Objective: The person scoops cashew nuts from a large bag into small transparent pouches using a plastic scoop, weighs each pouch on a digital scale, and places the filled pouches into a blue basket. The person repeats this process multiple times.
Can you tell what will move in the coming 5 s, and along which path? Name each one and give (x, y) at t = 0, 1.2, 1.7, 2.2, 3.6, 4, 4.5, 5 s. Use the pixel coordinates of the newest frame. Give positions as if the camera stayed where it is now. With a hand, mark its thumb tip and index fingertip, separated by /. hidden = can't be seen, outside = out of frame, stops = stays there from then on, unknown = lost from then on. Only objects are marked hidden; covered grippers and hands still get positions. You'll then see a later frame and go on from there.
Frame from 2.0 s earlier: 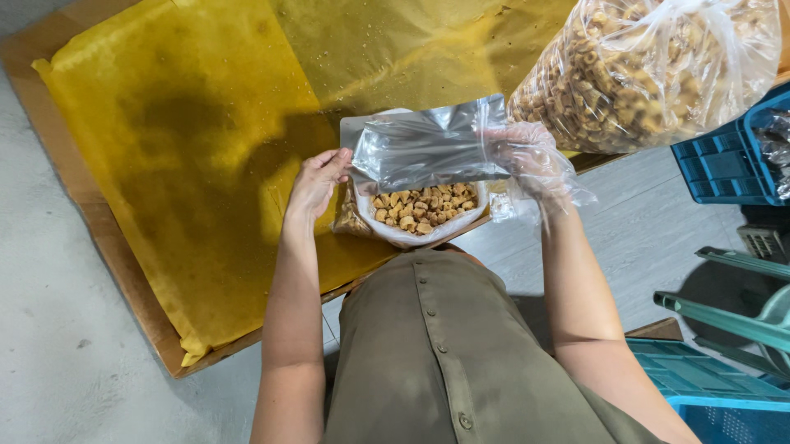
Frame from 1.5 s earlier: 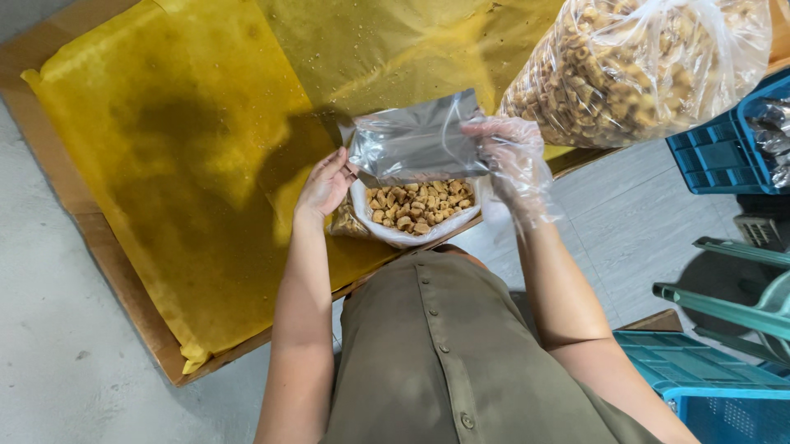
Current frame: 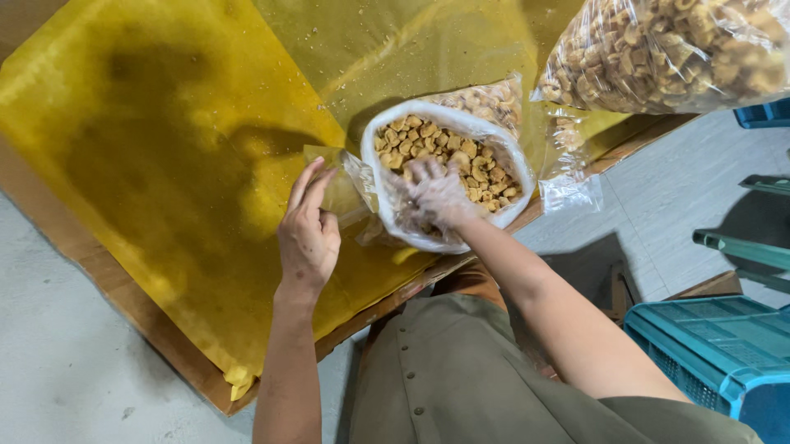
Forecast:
silver and clear zip pouch: (346, 187) (410, 213) (438, 184) (481, 191) (446, 192) (450, 188) (483, 184) (481, 177)
left hand: (319, 215)/(331, 169) (373, 233)/(403, 193) (469, 210)/(466, 166) (488, 204)/(475, 156) (441, 209)/(436, 165) (440, 209)/(437, 159) (486, 205)/(472, 148) (470, 205)/(468, 159)
right hand: (402, 217)/(396, 176) (447, 215)/(444, 192) (549, 171)/(538, 144) (542, 160)/(536, 141) (478, 244)/(475, 208) (490, 198)/(490, 186) (528, 188)/(520, 175) (593, 111)/(575, 98)

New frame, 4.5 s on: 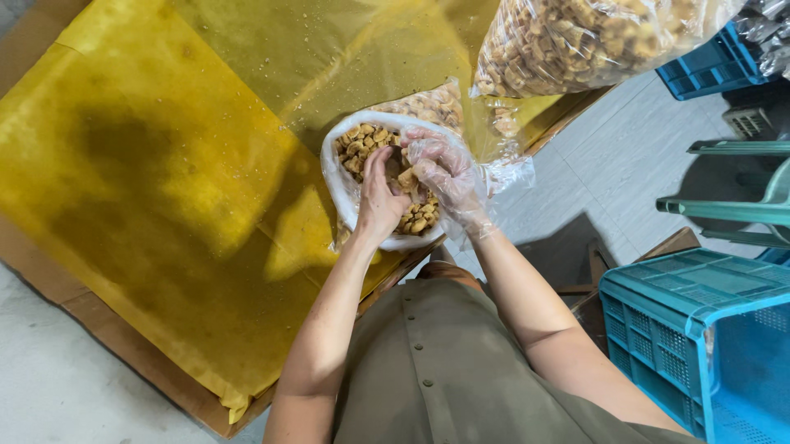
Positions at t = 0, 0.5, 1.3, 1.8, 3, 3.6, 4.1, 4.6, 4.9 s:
silver and clear zip pouch: (402, 176) (394, 170) (354, 200) (354, 197) (348, 204) (414, 175) (419, 171) (408, 173) (402, 169)
open plastic bag of cashews with rolled rim: (395, 176) (395, 176) (378, 193) (388, 172) (394, 169) stops
left hand: (410, 196)/(386, 146) (390, 195)/(381, 155) (350, 214)/(339, 178) (351, 215)/(339, 179) (340, 229)/(327, 184) (411, 200)/(392, 156) (411, 184)/(409, 149) (398, 191)/(398, 156) (387, 187)/(390, 147)
right hand: (418, 168)/(412, 159) (464, 97)/(456, 90) (416, 157)/(407, 147) (434, 109)/(426, 108) (402, 189)/(399, 177) (443, 142)/(448, 127) (443, 141)/(448, 130) (460, 127)/(457, 126) (477, 119)/(461, 111)

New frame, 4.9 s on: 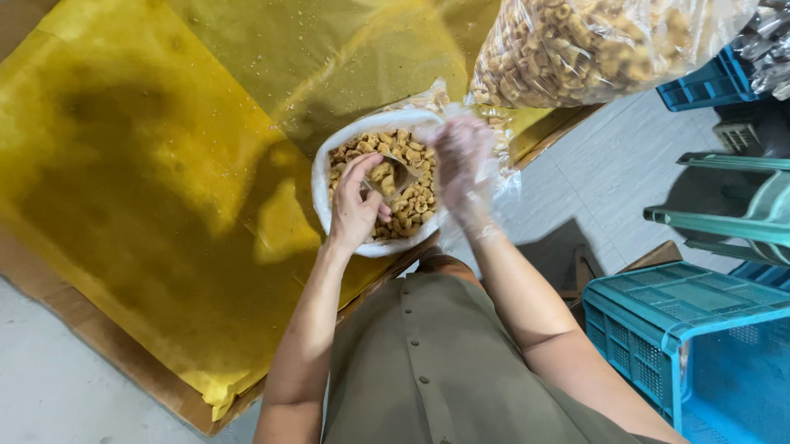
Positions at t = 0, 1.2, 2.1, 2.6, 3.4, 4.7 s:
silver and clear zip pouch: (390, 180) (383, 177) (356, 188) (432, 194) (669, 414) (670, 414)
left hand: (375, 198)/(378, 157) (373, 199)/(374, 158) (340, 203)/(349, 164) (413, 202)/(440, 174) (674, 404)/(693, 406) (676, 412)/(683, 401)
right hand: (468, 136)/(452, 126) (411, 190)/(412, 145) (439, 165)/(437, 157) (489, 201)/(489, 192) outside (592, 420)/(593, 416)

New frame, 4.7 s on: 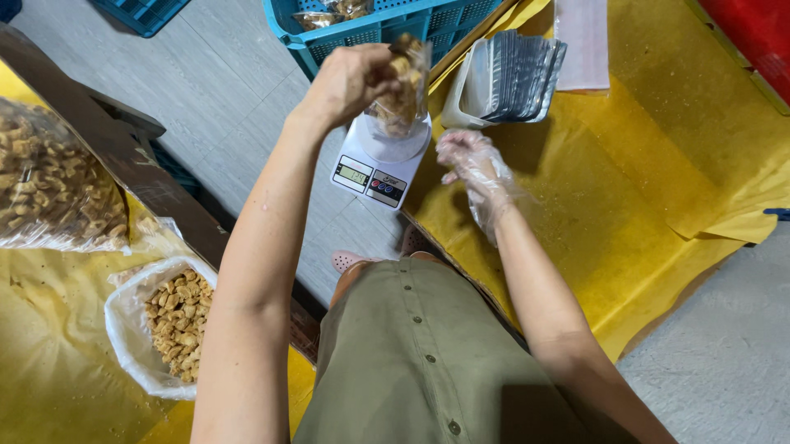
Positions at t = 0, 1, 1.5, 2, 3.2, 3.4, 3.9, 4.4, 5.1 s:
silver and clear zip pouch: (401, 89) (286, 117) (261, 150) (261, 177) (324, 276) (323, 276) (326, 274) (346, 233) outside
left hand: (395, 85)/(385, 76) (230, 95)/(228, 85) (233, 142)/(225, 107) (188, 340)/(151, 321) (296, 214)/(279, 225) (291, 215)/(282, 197) (311, 205)/(306, 207) (293, 182)/(264, 186) outside
right hand: (441, 147)/(442, 141) (356, 145)/(337, 136) (335, 166)/(315, 165) (327, 184)/(312, 190) (302, 210)/(302, 208) (321, 191)/(322, 199) (330, 199)/(318, 190) (361, 160)/(360, 165) outside

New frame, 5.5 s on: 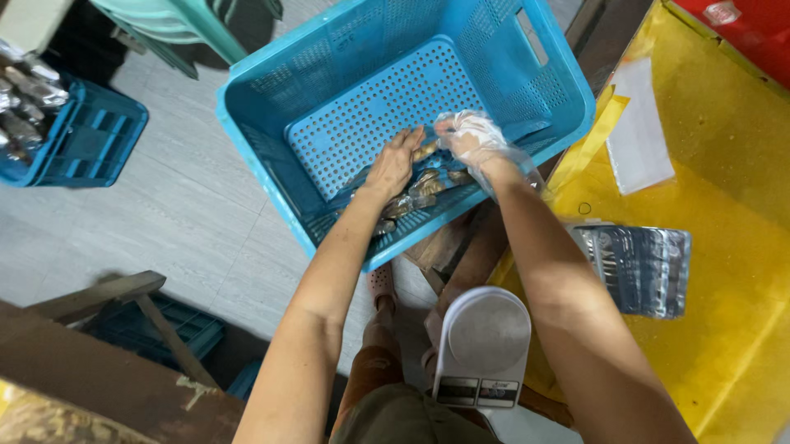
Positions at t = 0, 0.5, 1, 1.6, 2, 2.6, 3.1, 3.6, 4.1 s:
silver and clear zip pouch: (425, 152) (425, 173) (445, 143) (445, 143) (445, 143) (445, 143) hidden hidden hidden
silver and clear zip pouch: hidden hidden hidden hidden (540, 195) (467, 239) outside outside outside
left hand: (404, 157)/(419, 126) (421, 176)/(408, 162) (521, 219)/(504, 194) (606, 216)/(564, 187) (548, 204)/(539, 201) (430, 252)/(437, 253) outside outside outside
right hand: (441, 140)/(438, 128) (455, 158)/(434, 147) (573, 167)/(571, 146) (650, 191)/(646, 170) (640, 185)/(630, 164) (501, 222)/(493, 207) outside outside outside

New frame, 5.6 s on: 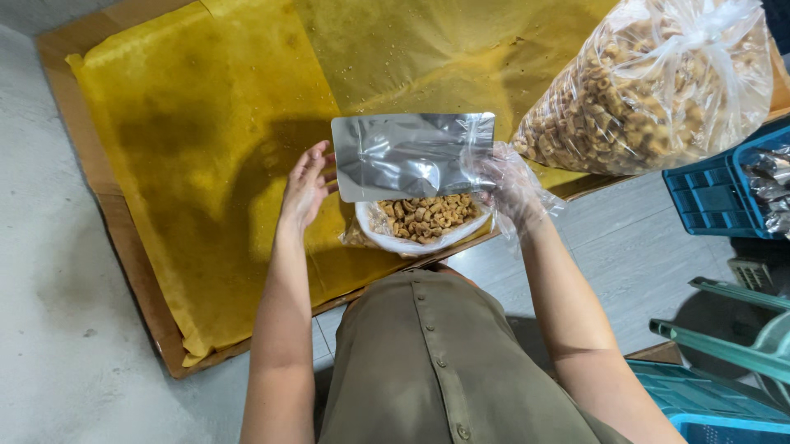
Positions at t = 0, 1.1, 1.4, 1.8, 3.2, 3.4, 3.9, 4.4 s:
silver and clear zip pouch: (413, 155) (414, 157) (415, 157) (410, 154) (371, 132) (328, 153) (311, 170) (363, 176)
left hand: (316, 158)/(324, 148) (359, 172)/(361, 161) (366, 168)/(367, 159) (345, 169)/(348, 161) (356, 148)/(372, 119) (308, 167)/(320, 134) (292, 181)/(302, 156) (338, 187)/(350, 157)
right hand: (481, 160)/(476, 151) (454, 164)/(446, 158) (453, 162)/(446, 155) (468, 158)/(459, 154) (401, 122)/(398, 97) (376, 187)/(383, 174) (374, 200)/(383, 173) (407, 218)/(404, 199)

